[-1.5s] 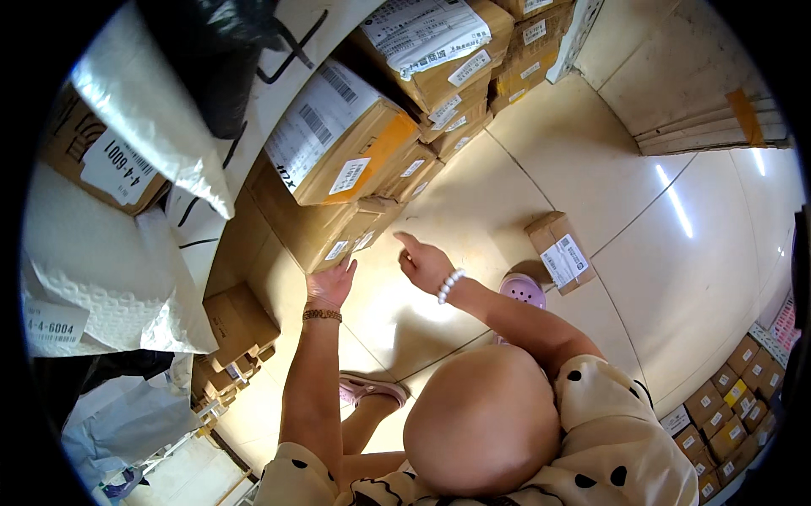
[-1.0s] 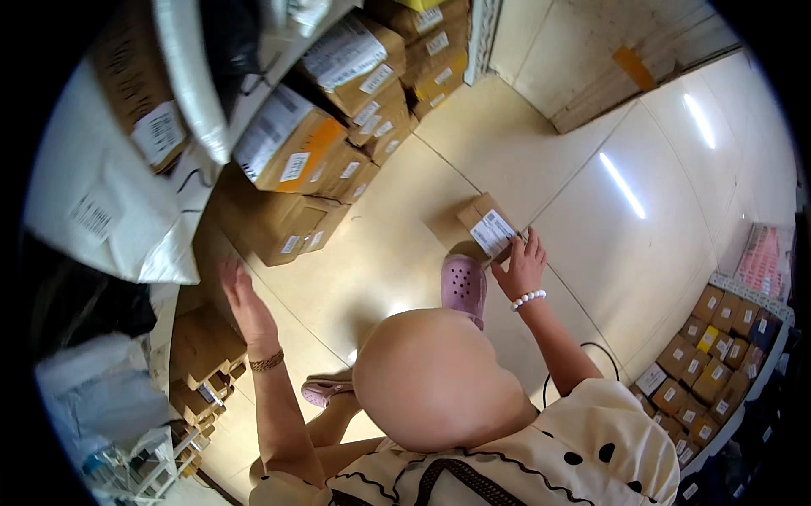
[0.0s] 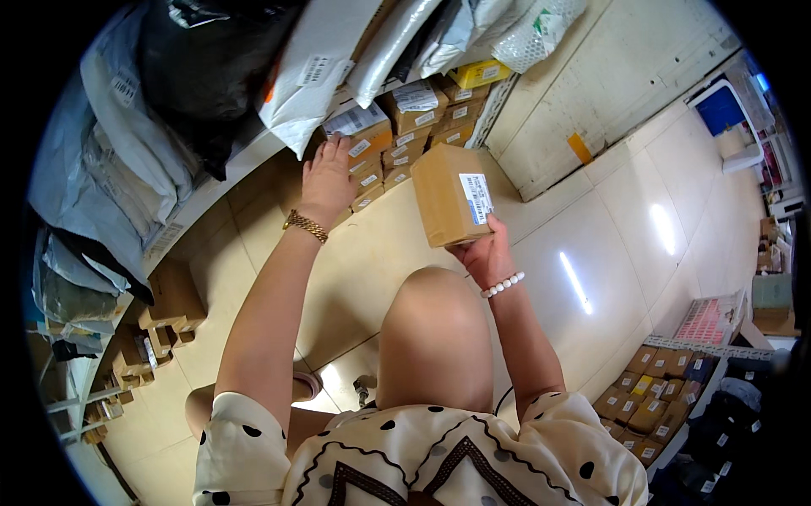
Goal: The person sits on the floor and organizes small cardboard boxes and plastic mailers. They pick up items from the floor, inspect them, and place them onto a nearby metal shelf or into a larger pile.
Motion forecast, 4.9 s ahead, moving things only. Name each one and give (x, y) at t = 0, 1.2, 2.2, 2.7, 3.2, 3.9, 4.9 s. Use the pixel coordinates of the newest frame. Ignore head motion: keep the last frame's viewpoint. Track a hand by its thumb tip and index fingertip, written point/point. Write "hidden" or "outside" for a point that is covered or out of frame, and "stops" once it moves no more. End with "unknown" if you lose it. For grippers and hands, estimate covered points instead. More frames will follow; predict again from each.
small cardboard box with white shipping label: (452, 195) (395, 140) (394, 136) (388, 139) (393, 127) (380, 123) (390, 117)
left hand: (351, 177)/(346, 139) (360, 195)/(357, 153) (345, 141)/(345, 137) (348, 141)/(349, 135) (351, 142)/(351, 135) (354, 136)/(355, 140) (369, 142)/(360, 132)
right hand: (492, 212)/(466, 201) (392, 170)/(404, 130) (380, 156)/(390, 121) (370, 159)/(377, 118) (368, 166)/(412, 143) (350, 138)/(385, 122) (349, 126)/(391, 98)

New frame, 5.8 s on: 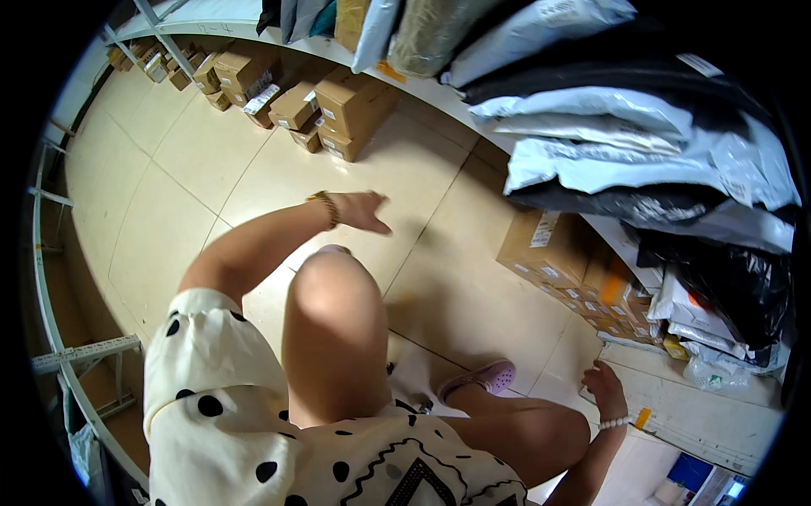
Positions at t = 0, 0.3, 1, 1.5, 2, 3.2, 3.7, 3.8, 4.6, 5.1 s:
wide cardboard box with white labels and black marking: (352, 100) (352, 100) (366, 123) (469, 187) (498, 208) (528, 221) (576, 262) (570, 258) (577, 261) (577, 256)
long narrow cardboard box: (347, 138) (342, 136) (357, 154) (446, 212) (495, 244) (584, 292) stops
left hand: (392, 232)/(390, 194) (357, 158)/(325, 133) (367, 168)/(342, 146) (448, 232)/(428, 195) (488, 254)/(456, 225) (430, 406)/(434, 393) (456, 355)/(458, 338) (465, 340)/(476, 314) (573, 240)/(552, 230) (521, 279)/(507, 253)
right hand: (591, 375)/(595, 362) (578, 418)/(586, 408) (569, 421)/(574, 411) (567, 399)/(570, 386) (560, 406)/(563, 389) (540, 221)/(564, 221) (606, 281)/(599, 277) (603, 280)/(591, 282) (599, 275)/(574, 284) (542, 296)/(538, 300)

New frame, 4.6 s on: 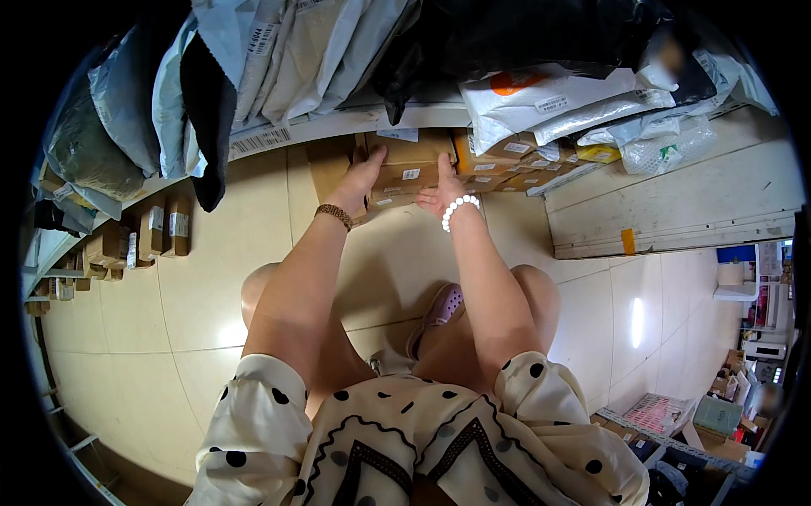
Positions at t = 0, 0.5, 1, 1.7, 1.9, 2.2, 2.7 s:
long narrow cardboard box: (332, 171) (332, 171) (315, 188) (269, 242) (264, 249) (279, 258) (325, 203)
left hand: (383, 147)/(373, 153) (362, 220)/(341, 208) (358, 384)/(357, 368) (276, 244)/(252, 246) (301, 241)/(270, 234) (293, 248)/(299, 236) (274, 209)/(303, 195)
right hand: (442, 151)/(441, 176) (416, 210)/(422, 215) (327, 227)/(360, 191) (331, 239)/(330, 244) (324, 270)/(351, 229) (314, 295)/(332, 234) (401, 188)/(406, 153)

